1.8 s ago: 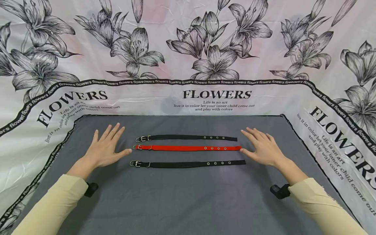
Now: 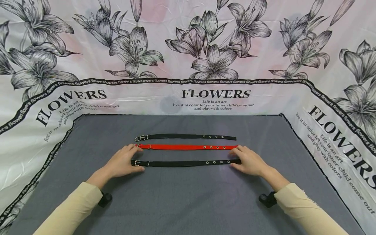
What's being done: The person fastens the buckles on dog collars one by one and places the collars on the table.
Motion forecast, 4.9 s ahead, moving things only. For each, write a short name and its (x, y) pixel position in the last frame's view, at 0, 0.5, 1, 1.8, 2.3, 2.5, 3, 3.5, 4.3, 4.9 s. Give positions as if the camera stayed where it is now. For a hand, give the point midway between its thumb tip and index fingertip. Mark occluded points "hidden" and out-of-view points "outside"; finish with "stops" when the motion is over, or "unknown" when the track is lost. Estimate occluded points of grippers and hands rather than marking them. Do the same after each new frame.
black dog collar: (187, 164) (187, 164) (187, 164) (187, 155) (188, 151) (188, 150) (189, 153) (188, 157) (188, 167) (188, 167)
left hand: (148, 159) (146, 164) (145, 165) (142, 157) (142, 151) (142, 144) (147, 139) (156, 135) (170, 128) (170, 130)
right hand: (233, 160) (230, 161) (230, 162) (233, 153) (236, 151) (235, 147) (232, 139) (226, 133) (214, 131) (203, 133)

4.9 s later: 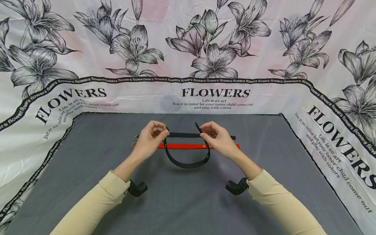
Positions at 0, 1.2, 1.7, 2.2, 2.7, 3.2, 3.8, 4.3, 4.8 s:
left hand: (170, 129) (182, 135) (185, 139) (186, 135) (186, 135) (182, 130) (184, 131) (184, 131) (186, 137)
right hand: (203, 132) (192, 139) (190, 140) (191, 138) (190, 138) (190, 136) (190, 134) (189, 136) (194, 131)

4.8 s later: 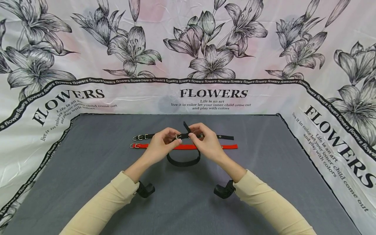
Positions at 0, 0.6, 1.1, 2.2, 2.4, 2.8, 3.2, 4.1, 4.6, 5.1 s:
black dog collar: (183, 164) (180, 162) (178, 161) (178, 164) (177, 161) (177, 164) (175, 162) stops
left hand: (184, 138) (184, 134) (184, 136) (184, 134) (183, 134) (178, 128) (174, 125) (180, 128) (183, 137) (184, 136)
right hand: (192, 132) (191, 130) (190, 136) (187, 138) (187, 138) (187, 138) (188, 139) (186, 135) stops

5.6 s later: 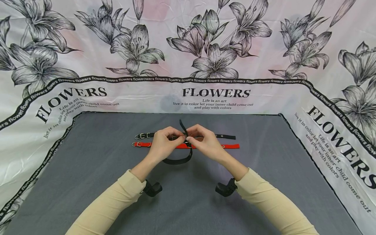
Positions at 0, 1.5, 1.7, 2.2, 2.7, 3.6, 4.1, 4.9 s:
right hand: (189, 135) (194, 132) (194, 135) (195, 136) (194, 128) (195, 134) stops

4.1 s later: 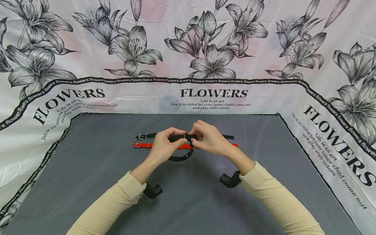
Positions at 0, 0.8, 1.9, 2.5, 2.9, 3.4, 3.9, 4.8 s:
black dog collar: (180, 159) (181, 160) (182, 160) (178, 158) (178, 161) (176, 165) (166, 166) (149, 178)
left hand: (189, 136) (188, 137) (188, 136) (181, 130) (177, 130) (169, 135) (159, 141) (142, 157)
right hand: (194, 138) (194, 136) (193, 138) (193, 142) (194, 140) (190, 140) (181, 143) (163, 156)

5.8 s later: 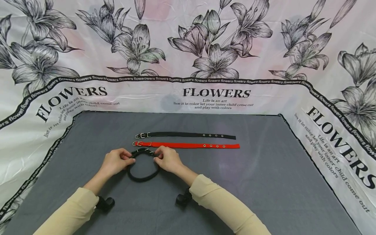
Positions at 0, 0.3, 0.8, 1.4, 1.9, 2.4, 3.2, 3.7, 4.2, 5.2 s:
red dog collar: (186, 146) (186, 146) (186, 146) (186, 146) (186, 146) (186, 146) (188, 145) (188, 144) (188, 140) (186, 135)
left hand: (137, 157) (135, 152) (141, 142) (149, 135) (156, 138) (158, 142) (159, 146) (157, 145) (156, 141) (145, 137)
right hand: (159, 155) (163, 151) (173, 144) (191, 140) (205, 140) (213, 144) (220, 146) (219, 145) (219, 140) (225, 136)

